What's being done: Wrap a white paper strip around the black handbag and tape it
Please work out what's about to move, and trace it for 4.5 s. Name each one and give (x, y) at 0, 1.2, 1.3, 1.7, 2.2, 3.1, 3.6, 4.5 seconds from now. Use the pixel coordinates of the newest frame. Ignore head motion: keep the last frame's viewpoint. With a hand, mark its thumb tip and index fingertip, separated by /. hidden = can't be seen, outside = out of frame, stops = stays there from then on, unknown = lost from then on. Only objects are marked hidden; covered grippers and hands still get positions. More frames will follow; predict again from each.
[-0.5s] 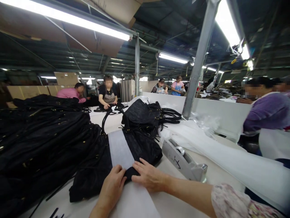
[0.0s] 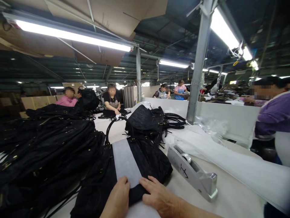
black handbag: (125, 170) (125, 168) (125, 167) (125, 166) (126, 162) stops
white paper strip: (126, 163) (126, 169) (126, 169) (126, 168) (126, 165) (126, 157) (127, 158) (125, 160)
piece of clear tape: hidden hidden hidden hidden hidden (198, 155) (224, 174) (129, 156)
left hand: (123, 191)/(130, 190) (118, 186)/(119, 183) (119, 184)/(119, 181) (118, 183)/(117, 177) (118, 182)/(124, 165) (129, 175)/(132, 169) (131, 171)/(132, 165) (130, 174)/(131, 167)
right hand: (148, 208)/(146, 203) (139, 181)/(142, 182) (140, 181)/(138, 176) (138, 178)/(133, 173) (139, 176)/(137, 179) (200, 158)/(202, 167) (223, 180)/(226, 183) (131, 157)/(132, 156)

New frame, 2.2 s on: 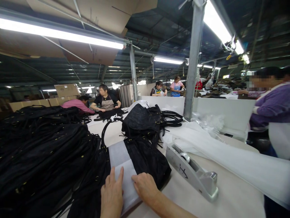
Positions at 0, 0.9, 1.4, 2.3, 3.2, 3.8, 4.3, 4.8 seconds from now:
white paper strip: (123, 170) (123, 162) (124, 162) (122, 164) (122, 163) (121, 163) (122, 163) (124, 167)
piece of clear tape: hidden (198, 156) (227, 176) (126, 160) (126, 161) (126, 162) (130, 162) (130, 162)
left hand: (115, 190)/(122, 170) (127, 181)/(130, 174) (128, 177)/(129, 169) (128, 180)/(129, 171) (129, 181)/(132, 167) (129, 181)/(131, 168) (126, 174)/(124, 173) unknown
right hand: (137, 181)/(136, 184) (200, 158)/(203, 167) (225, 181)/(228, 184) (129, 160)/(129, 160) (127, 159)/(128, 153) (128, 165)/(129, 152) (177, 144)/(179, 147) (205, 165)/(208, 167)

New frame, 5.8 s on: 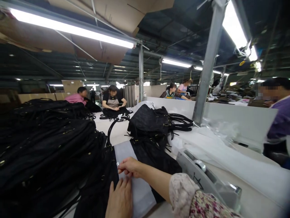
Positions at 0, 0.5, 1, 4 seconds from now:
black handbag: (130, 173) (130, 173) (130, 173) (143, 195)
white paper strip: (134, 179) (134, 178) (133, 177) (141, 206)
right hand: (119, 168)/(120, 168) (120, 168)/(120, 169) (121, 166)/(119, 167) outside

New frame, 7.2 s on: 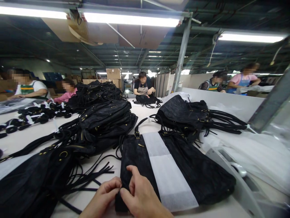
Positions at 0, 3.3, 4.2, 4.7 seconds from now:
black handbag: (165, 167) (163, 144) (165, 144) (161, 143)
left hand: (123, 191)/(120, 197) (193, 174)/(214, 172) (197, 169)/(206, 168) (192, 167)/(200, 170)

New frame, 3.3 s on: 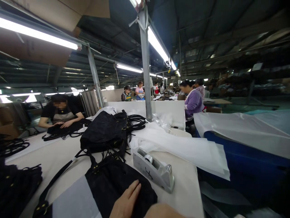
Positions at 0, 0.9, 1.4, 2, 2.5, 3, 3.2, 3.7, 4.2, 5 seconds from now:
black handbag: (88, 197) (88, 199) (85, 199) (86, 200) (86, 200) (86, 203) stops
left hand: (130, 202)/(141, 180) (127, 198)/(132, 189) (123, 199)/(128, 197) (131, 200)/(129, 191) (133, 202)/(134, 186) (142, 213)/(140, 185) (143, 214)/(142, 186) (139, 210)/(137, 182) outside/(138, 186) outside/(143, 188)

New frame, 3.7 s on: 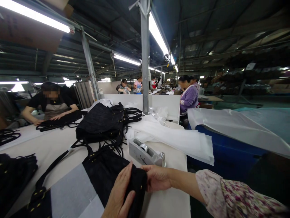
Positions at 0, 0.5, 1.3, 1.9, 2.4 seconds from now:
black handbag: (82, 188) (83, 188) (83, 188) (90, 187) (92, 185)
left hand: (134, 191)/(133, 168) (139, 204)/(134, 171) (141, 207)/(137, 174) (142, 217)/(139, 171) (141, 216)/(145, 178)
right hand: (144, 185)/(143, 174) (148, 191)/(145, 181) (145, 184)/(145, 179) (151, 193)/(149, 185) (151, 186)/(156, 187)

